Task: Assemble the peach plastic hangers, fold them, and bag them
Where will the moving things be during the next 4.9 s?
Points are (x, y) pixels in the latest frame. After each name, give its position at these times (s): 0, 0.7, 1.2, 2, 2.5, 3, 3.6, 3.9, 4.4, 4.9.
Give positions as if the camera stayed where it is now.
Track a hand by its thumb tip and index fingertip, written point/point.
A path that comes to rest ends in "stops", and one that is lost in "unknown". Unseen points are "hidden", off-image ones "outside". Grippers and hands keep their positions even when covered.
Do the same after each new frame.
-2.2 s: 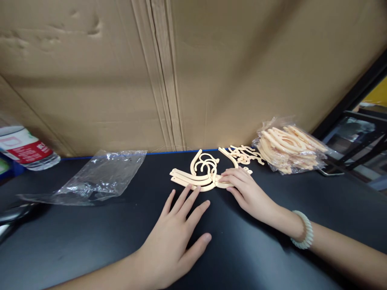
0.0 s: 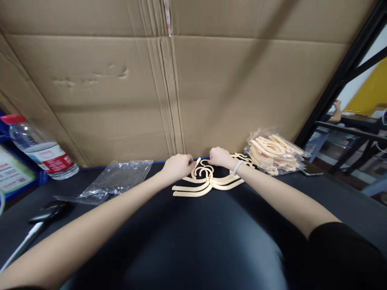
peach hanger hook: (207, 160) (221, 153) (225, 176) (218, 180) (220, 182) (208, 187) stops
peach hanger arm: (195, 168) (193, 164) (194, 189) (197, 195) (193, 190) (189, 187) stops
left hand: (196, 163)/(193, 164) (195, 165)/(194, 160) (197, 188)/(194, 187) (198, 197)/(200, 196) (198, 190)/(194, 189) (208, 198)/(201, 193) (207, 198)/(202, 194) (206, 196)/(202, 193) (207, 197)/(202, 194) (207, 200)/(202, 195)
right hand: (207, 160)/(208, 155) (218, 170)/(217, 169) (217, 191)/(218, 190) (214, 192)/(217, 196) (214, 194)/(216, 197) (222, 177)/(217, 176) (228, 174)/(228, 172) (231, 170)/(227, 169) (236, 158)/(236, 156) (233, 169)/(235, 160)

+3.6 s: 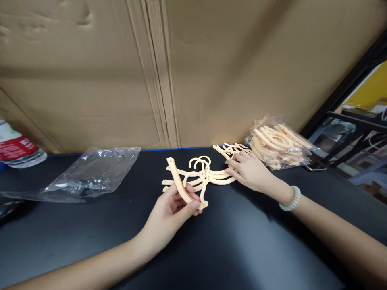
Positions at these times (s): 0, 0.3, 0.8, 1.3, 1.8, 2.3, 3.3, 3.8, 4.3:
peach hanger hook: (204, 187) (203, 187) (204, 187) (203, 188) (199, 190) (197, 194) (208, 190) (203, 174) (209, 184)
peach hanger arm: (180, 186) (180, 186) (180, 187) (180, 187) (181, 190) (182, 192) (181, 187) (173, 192) (185, 208)
peach hanger arm: (223, 153) (223, 156) (228, 157) (228, 155) (224, 181) (221, 184) (220, 186) (229, 183) (231, 200)
left hand: (202, 200)/(195, 194) (201, 198)/(196, 194) (203, 200)/(196, 195) (202, 202)/(195, 195) (203, 210)/(196, 197) (204, 212)/(199, 200) (204, 210)/(194, 200) (192, 192)/(184, 193) (186, 200)/(189, 200)
right hand: (227, 169)/(226, 165) (230, 164)/(225, 162) (238, 151)/(238, 148) (235, 166)/(238, 153) (209, 204)/(210, 197) (208, 207)/(206, 194) (205, 211)/(206, 203) (225, 179)/(227, 179) (235, 174)/(230, 168)

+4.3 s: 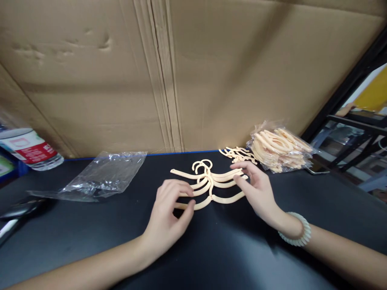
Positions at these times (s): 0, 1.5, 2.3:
peach plastic hanger: (206, 174) (205, 166) (198, 162)
peach plastic hanger: (209, 178) (206, 169) (199, 166)
peach plastic hanger: (211, 183) (206, 172) (199, 169)
peach hanger hook: (211, 184) (206, 168) (199, 164)
peach hanger arm: (189, 207) (185, 181) (180, 176)
peach hanger arm: (231, 199) (220, 182) (212, 176)
left hand: (190, 200)/(193, 199) (203, 219)/(206, 202) (203, 216)/(204, 196)
right hand: (236, 176)/(231, 170) (216, 196)/(218, 171) (211, 192)/(209, 166)

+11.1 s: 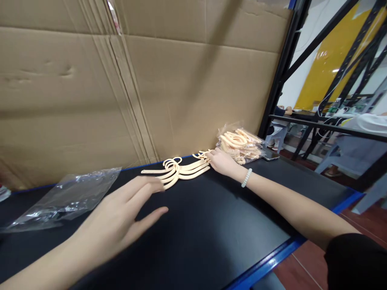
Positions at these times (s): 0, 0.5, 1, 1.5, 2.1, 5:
peach hanger hook: (175, 164) (172, 162) (168, 152) (161, 152) (162, 157) (178, 183)
peach hanger arm: (165, 185) (159, 187) (154, 186) (150, 186) (151, 187) (148, 207)
peach hanger arm: (195, 175) (195, 171) (193, 177) (191, 175) (190, 176) (195, 199)
small peach hanger clip: (209, 155) (218, 148) (206, 157) (212, 153) (210, 162) (216, 178)
left hand: (162, 206)/(162, 187) (155, 192)/(153, 195) (150, 191)/(155, 190) (148, 190)/(152, 190) (147, 191)/(152, 189) unknown
right hand: (211, 160)/(208, 160) (217, 147)/(214, 147) (208, 162)/(209, 153) (206, 166)/(209, 165) (205, 170)/(207, 172) (198, 198)/(199, 200)

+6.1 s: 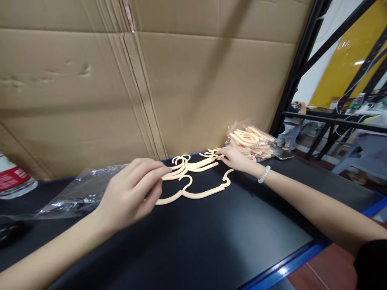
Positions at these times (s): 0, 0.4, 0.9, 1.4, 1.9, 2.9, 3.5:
peach plastic hanger: (187, 169) (190, 167) (182, 153) (183, 185) (176, 181) (176, 181) (175, 177)
small peach hanger clip: (218, 154) (218, 149) (220, 147) (219, 152) (227, 158) (220, 163) (223, 162)
right hand: (221, 157)/(215, 158) (217, 149)/(214, 151) (227, 148)/(222, 146) (218, 167)/(223, 161) (220, 168)/(222, 167) (218, 173)/(223, 173) (214, 176)/(220, 174)

